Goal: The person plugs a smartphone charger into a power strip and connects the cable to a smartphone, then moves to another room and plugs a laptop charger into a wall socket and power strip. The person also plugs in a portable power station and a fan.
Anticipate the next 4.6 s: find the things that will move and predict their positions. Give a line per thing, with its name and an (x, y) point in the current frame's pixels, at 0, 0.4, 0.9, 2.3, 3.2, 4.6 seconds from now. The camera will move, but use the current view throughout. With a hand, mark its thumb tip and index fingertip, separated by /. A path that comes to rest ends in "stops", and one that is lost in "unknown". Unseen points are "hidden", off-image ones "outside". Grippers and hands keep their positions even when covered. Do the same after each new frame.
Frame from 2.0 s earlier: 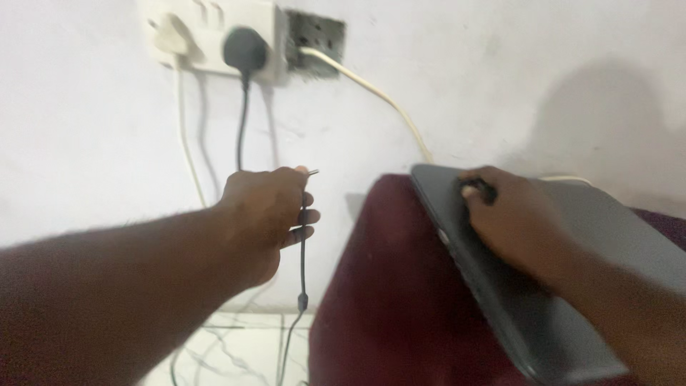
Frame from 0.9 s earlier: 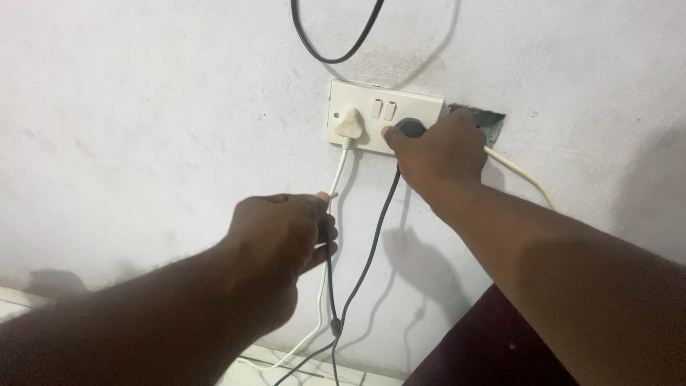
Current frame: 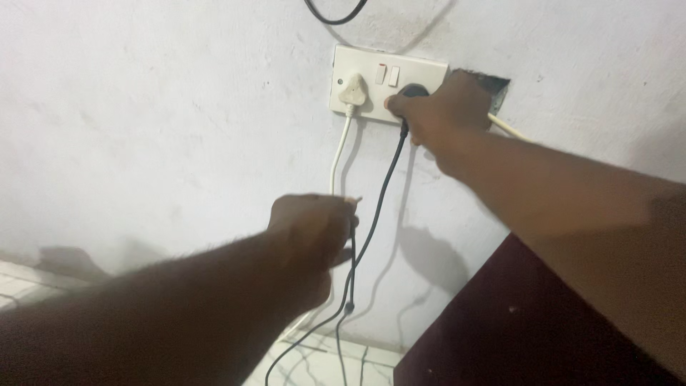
black laptop charger with cable and plug: (413, 96) (404, 111) (394, 305) outside stops
left hand: (355, 209)/(361, 215) (334, 209)/(337, 218) (362, 286)/(366, 292) outside outside outside
right hand: (392, 105)/(422, 109) (370, 115)/(415, 112) (390, 326)/(384, 325) outside outside outside

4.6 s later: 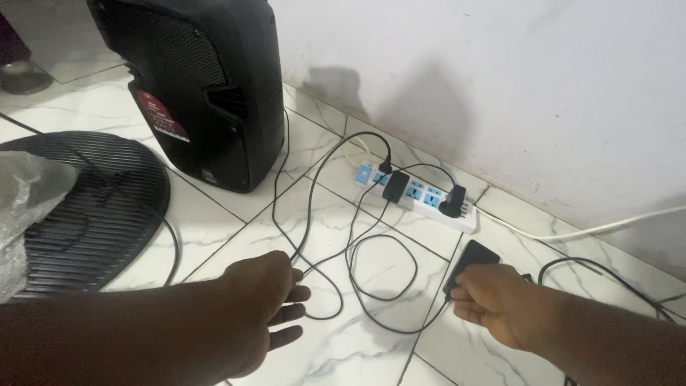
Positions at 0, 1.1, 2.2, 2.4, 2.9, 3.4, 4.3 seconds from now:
black power bank: (472, 265) (476, 269) (411, 210) (400, 193) (411, 176) (435, 154) (400, 158)
left hand: (283, 276)/(301, 280) (390, 255)/(393, 253) (411, 187)/(413, 206) (405, 167)/(411, 185) (350, 139)/(430, 163) (376, 105)/(469, 152) (367, 138)/(422, 148)
right hand: (461, 277)/(458, 282) (446, 276)/(471, 281) (466, 194)/(457, 216) (455, 218)/(438, 240) (437, 226)/(421, 256) (427, 239)/(423, 248) (444, 270)/(449, 286)

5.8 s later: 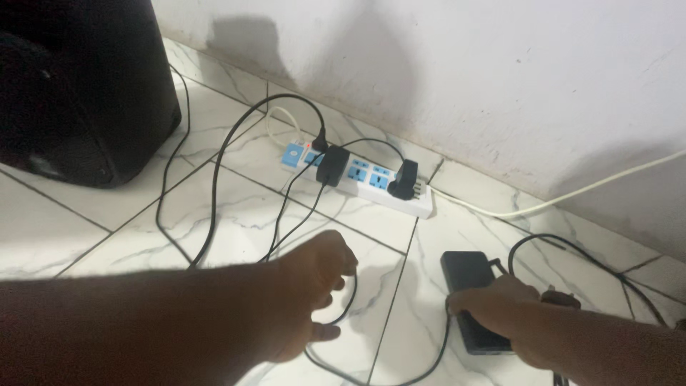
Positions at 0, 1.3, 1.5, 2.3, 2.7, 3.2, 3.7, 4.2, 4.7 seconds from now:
black power bank: (474, 295) (424, 260) (424, 260) (424, 260) (424, 260) (424, 260) (424, 260) hidden hidden
black USB charger with cable: (404, 180) (404, 180) (400, 172) (395, 181) (394, 174) (420, 255) (367, 270) hidden hidden
black portable speaker with handle: (80, 86) (80, 86) (80, 86) (80, 86) (80, 86) (80, 86) (80, 86) (80, 86) outside
left hand: (349, 271)/(342, 270) (362, 236)/(344, 208) (359, 230)/(346, 208) (351, 253)/(355, 245) (387, 236)/(366, 219) (289, 244)/(291, 249) (192, 250)/(207, 246) (14, 36)/(27, 80) outside
right hand: (450, 308)/(481, 310) (404, 195)/(417, 159) (402, 199)/(414, 162) (385, 202)/(403, 183) (383, 190)/(405, 176) (430, 287)/(416, 246) (368, 219)/(348, 199) (186, 0)/outside outside

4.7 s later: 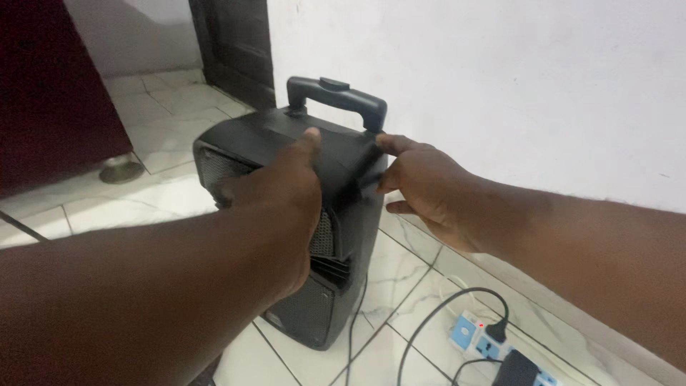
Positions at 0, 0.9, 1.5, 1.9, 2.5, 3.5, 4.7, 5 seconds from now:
black portable speaker with handle: (300, 214) (254, 208) (192, 230) (121, 283) (115, 316) (158, 295) (170, 306) (176, 299)
left hand: (307, 136)/(244, 193) (160, 105)/(173, 172) (201, 229)/(184, 268) (52, 228)/(45, 289) outside (58, 305)/outside (88, 302)/outside (93, 289)/outside
right hand: (377, 179)/(366, 145) (239, 209)/(320, 144) (116, 293)/(197, 184) (230, 253)/(213, 214) (300, 281)/(297, 273) (286, 282)/(302, 276) (335, 266)/(336, 264) (363, 287)/(362, 279)

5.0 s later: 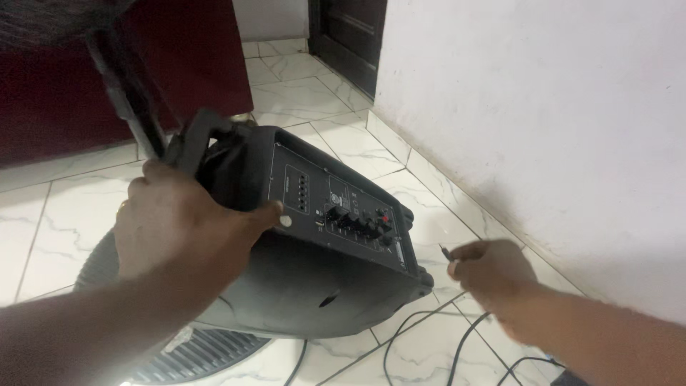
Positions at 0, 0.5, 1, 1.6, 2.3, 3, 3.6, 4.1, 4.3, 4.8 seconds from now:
black portable speaker with handle: (300, 241) (340, 227) (385, 232) (401, 236) (401, 223) stops
black power adapter with thin cable: (585, 378) (592, 371) (609, 377) outside outside outside (594, 381) (586, 379) outside (570, 367)
left hand: (278, 219)/(181, 213) (336, 141)/(291, 127) (492, 144)/(453, 95) (551, 194)/(513, 130) outside/(483, 377) outside/(549, 378) outside outside outside outside/(552, 383)
right hand: (449, 271)/(448, 264) (466, 363)/(466, 346) (506, 364)/(493, 359) (519, 383)/(506, 378) outside outside outside outside outside outside

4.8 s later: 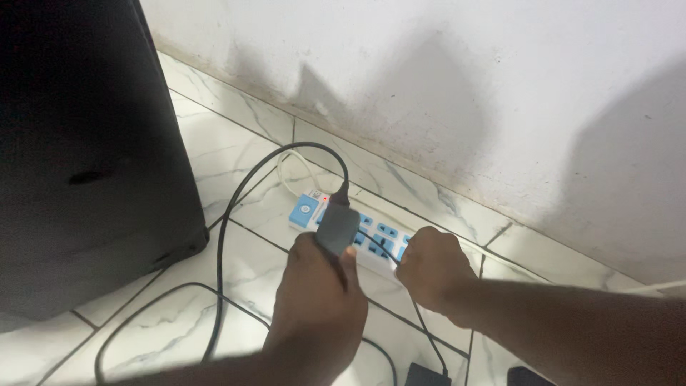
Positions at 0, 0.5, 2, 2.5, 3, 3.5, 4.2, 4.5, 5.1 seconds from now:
black portable speaker with handle: (91, 150) (91, 150) (91, 150) (0, 60) outside hidden hidden hidden hidden
black power adapter with thin cable: (337, 229) (297, 331) hidden hidden hidden hidden hidden hidden hidden
left hand: (350, 258)/(328, 259) (291, 363)/(264, 332) unknown
right hand: (401, 270)/(411, 273) (384, 349)/(397, 344) outside unknown

